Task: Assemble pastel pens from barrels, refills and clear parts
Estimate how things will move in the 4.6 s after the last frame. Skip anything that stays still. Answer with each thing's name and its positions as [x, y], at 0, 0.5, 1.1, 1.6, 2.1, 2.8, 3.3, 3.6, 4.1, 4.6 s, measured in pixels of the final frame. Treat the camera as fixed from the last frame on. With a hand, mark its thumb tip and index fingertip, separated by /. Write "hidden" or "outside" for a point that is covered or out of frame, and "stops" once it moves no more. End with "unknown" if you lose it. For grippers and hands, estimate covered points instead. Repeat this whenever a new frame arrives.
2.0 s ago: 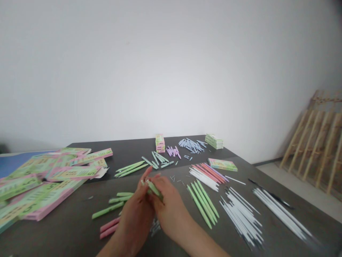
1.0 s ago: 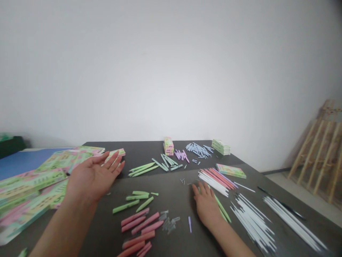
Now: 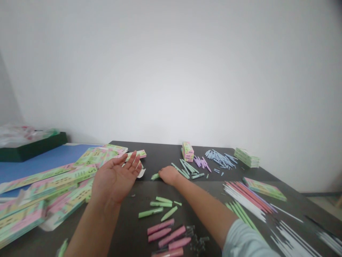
light green pen: [157, 176] [157, 176] [188, 206] [219, 221] [216, 216] [213, 220] [262, 225] hidden hidden hidden
light green pen with clip barrel: [155, 176] [155, 176] [183, 202] [195, 204] [198, 210] [174, 190] [186, 201] [185, 202] [203, 205] [196, 199]
left hand: [128, 160]/[128, 154] [133, 162]/[132, 156] [192, 175]/[184, 160] [193, 180]/[186, 169] [197, 184]/[189, 170] [173, 169]/[171, 158] [185, 177]/[183, 165] [186, 178]/[183, 166] [198, 184]/[188, 177] [191, 179]/[184, 174]
right hand: [161, 181]/[160, 176] [159, 181]/[159, 175] [184, 185]/[174, 190] [213, 203]/[204, 173] [216, 196]/[206, 176] [211, 198]/[204, 178] [256, 213]/[242, 195] [243, 209]/[237, 197] [229, 194]/[221, 194] [211, 212]/[207, 228]

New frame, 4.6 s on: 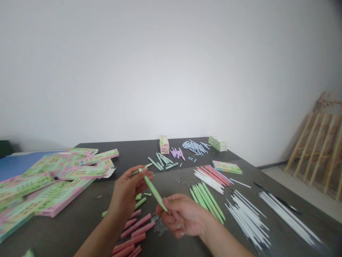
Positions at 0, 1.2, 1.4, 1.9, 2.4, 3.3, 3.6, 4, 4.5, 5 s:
light green pen with clip barrel: [152, 189] [160, 185] [156, 185] [155, 187] [152, 187] [144, 188] [148, 191] [148, 193] [147, 187] [124, 195]
light green pen front section: hidden hidden hidden hidden hidden [167, 198] [170, 192] [179, 188] [174, 190] [171, 191]
left hand: [150, 171]/[145, 168] [148, 176]/[144, 178] [147, 176]/[144, 177] [149, 176]/[143, 179] [147, 176]/[142, 179] [150, 178]/[145, 177] [156, 186]/[151, 184] [154, 184]/[147, 182] [150, 179]/[144, 175] [133, 181]/[129, 180]
right hand: [164, 197]/[160, 212] [165, 187]/[168, 189] [167, 187]/[165, 192] [164, 189]/[164, 195] [163, 192]/[164, 195] [176, 196]/[168, 196] [180, 189]/[170, 187] [187, 187]/[180, 186] [182, 189]/[175, 188] [176, 193]/[171, 192]

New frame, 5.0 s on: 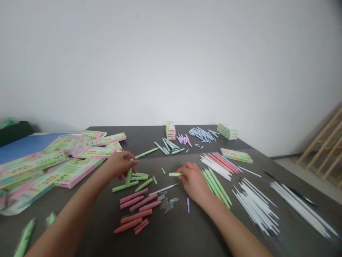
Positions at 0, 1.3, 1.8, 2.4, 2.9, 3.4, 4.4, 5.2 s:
light green pen with clip barrel: [129, 175] [108, 196] stops
light green pen: [146, 153] [138, 153] [130, 141] [150, 160] [147, 180] [148, 171] [150, 160] [171, 169]
left hand: [139, 163]/[134, 162] [111, 173]/[103, 179] [120, 154]/[117, 153] [154, 158]/[151, 155] [143, 153]/[144, 160] [144, 149]/[150, 154] [140, 150]/[141, 149] [164, 155]/[164, 156]
right hand: [181, 176]/[176, 175] [152, 155]/[150, 150] [140, 149]/[139, 149] [160, 171]/[163, 179] [151, 186]/[148, 203] [150, 191]/[149, 198] [166, 167]/[166, 178] [181, 184]/[181, 187]

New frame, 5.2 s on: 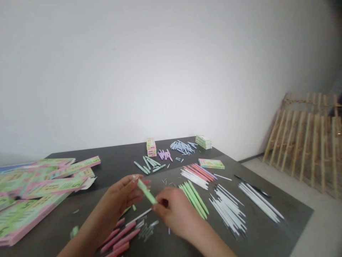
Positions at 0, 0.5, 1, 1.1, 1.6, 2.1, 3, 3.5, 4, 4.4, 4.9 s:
light green pen: [146, 191] [195, 196] [193, 194] [193, 193] hidden hidden hidden hidden hidden hidden hidden
bunch of light green pens: [194, 199] [194, 199] [194, 199] [194, 199] [183, 200] [174, 198] [187, 203] stops
mint pen with clip barrel: hidden hidden hidden hidden hidden hidden [138, 168] [107, 193] [106, 212] [114, 211] [130, 186]
left hand: [140, 177]/[140, 178] [89, 168]/[92, 165] [80, 170]/[84, 169] [89, 173]/[93, 172] [97, 178]/[99, 176] [96, 177]/[99, 178] [104, 179]/[103, 182] [103, 170]/[111, 171] [110, 175]/[114, 176] [116, 176]/[119, 178] [136, 183]/[133, 181]
right hand: [159, 204]/[159, 209] [199, 208]/[196, 207] [195, 207]/[193, 201] [191, 210]/[190, 200] [183, 221]/[183, 201] [176, 202]/[176, 186] [139, 174]/[141, 170] [114, 198]/[111, 214] [119, 232]/[115, 248] [121, 228]/[122, 246] [149, 191]/[149, 207]

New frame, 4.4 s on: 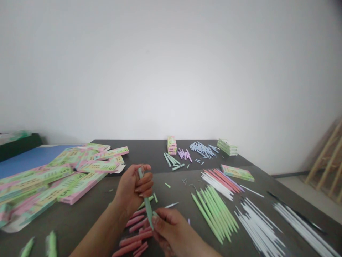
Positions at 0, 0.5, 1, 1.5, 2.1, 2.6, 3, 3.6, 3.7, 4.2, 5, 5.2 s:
mint pen with clip barrel: [146, 197] [160, 177] [162, 177] [165, 179] [163, 180] [151, 173] [156, 182] [162, 184] [161, 183] [159, 181] [167, 190] [161, 190]
mint pen front section: hidden hidden hidden hidden hidden [172, 192] [175, 200] [180, 197] [178, 198] [177, 192] [181, 190] [177, 191]
white pen refill: hidden hidden hidden hidden hidden [162, 189] [159, 206] [160, 208] stops
mint pen barrel: hidden hidden [183, 193] [186, 205] [185, 205] [187, 193] [188, 193] [190, 189] [188, 191] [192, 187] [192, 188] [186, 190]
left hand: [147, 166]/[150, 168] [162, 176]/[160, 173] [165, 176]/[159, 175] [166, 177]/[162, 176] [164, 178]/[162, 177] [156, 173]/[154, 173] [159, 187]/[155, 185] [165, 194]/[160, 192] [164, 190]/[159, 188] [158, 180]/[155, 176] [169, 187]/[162, 177] [164, 185]/[161, 184]
right hand: [153, 214]/[151, 231] [174, 186]/[173, 201] [175, 186]/[172, 194] [175, 186]/[173, 192] [175, 185]/[172, 192] [174, 192]/[176, 194] [181, 201]/[179, 197] [182, 192]/[180, 194] [181, 194]/[178, 195] [182, 185]/[181, 194] [186, 190]/[186, 191] [181, 194]/[180, 193]

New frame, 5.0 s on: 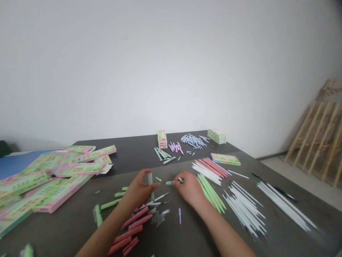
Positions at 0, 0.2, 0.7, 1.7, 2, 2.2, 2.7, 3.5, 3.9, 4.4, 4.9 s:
mint pen with clip barrel: [151, 186] [146, 187] [146, 181] [146, 185] [146, 185] [146, 185] [146, 185] hidden hidden hidden hidden
mint pen front section: [170, 183] [167, 184] [164, 187] [164, 187] [164, 187] [164, 187] [164, 187] hidden hidden hidden hidden
mint pen barrel: [180, 180] [175, 183] [175, 171] [163, 179] [163, 179] [163, 179] [163, 179] [163, 179] [163, 179] [163, 179] hidden
mint pen: hidden hidden hidden [156, 154] [156, 154] [156, 152] [147, 162] [160, 192] [140, 174] [146, 176] [147, 176]
mint pen part: hidden hidden hidden hidden hidden hidden hidden hidden [168, 187] [171, 193] [174, 198]
left hand: [157, 182]/[151, 173] [152, 180]/[150, 180] [152, 182]/[152, 186] [148, 183]/[151, 187] [148, 183]/[151, 188] [147, 183]/[151, 187] [131, 161]/[130, 156] [165, 181]/[155, 159] [142, 166]/[129, 152] [149, 171]/[145, 161] [146, 171]/[143, 170]
right hand: [176, 182]/[175, 183] [171, 187]/[170, 185] [174, 172]/[173, 172] [163, 177]/[167, 174] [162, 154]/[164, 151] [156, 156]/[159, 154] [152, 166]/[155, 173] unknown

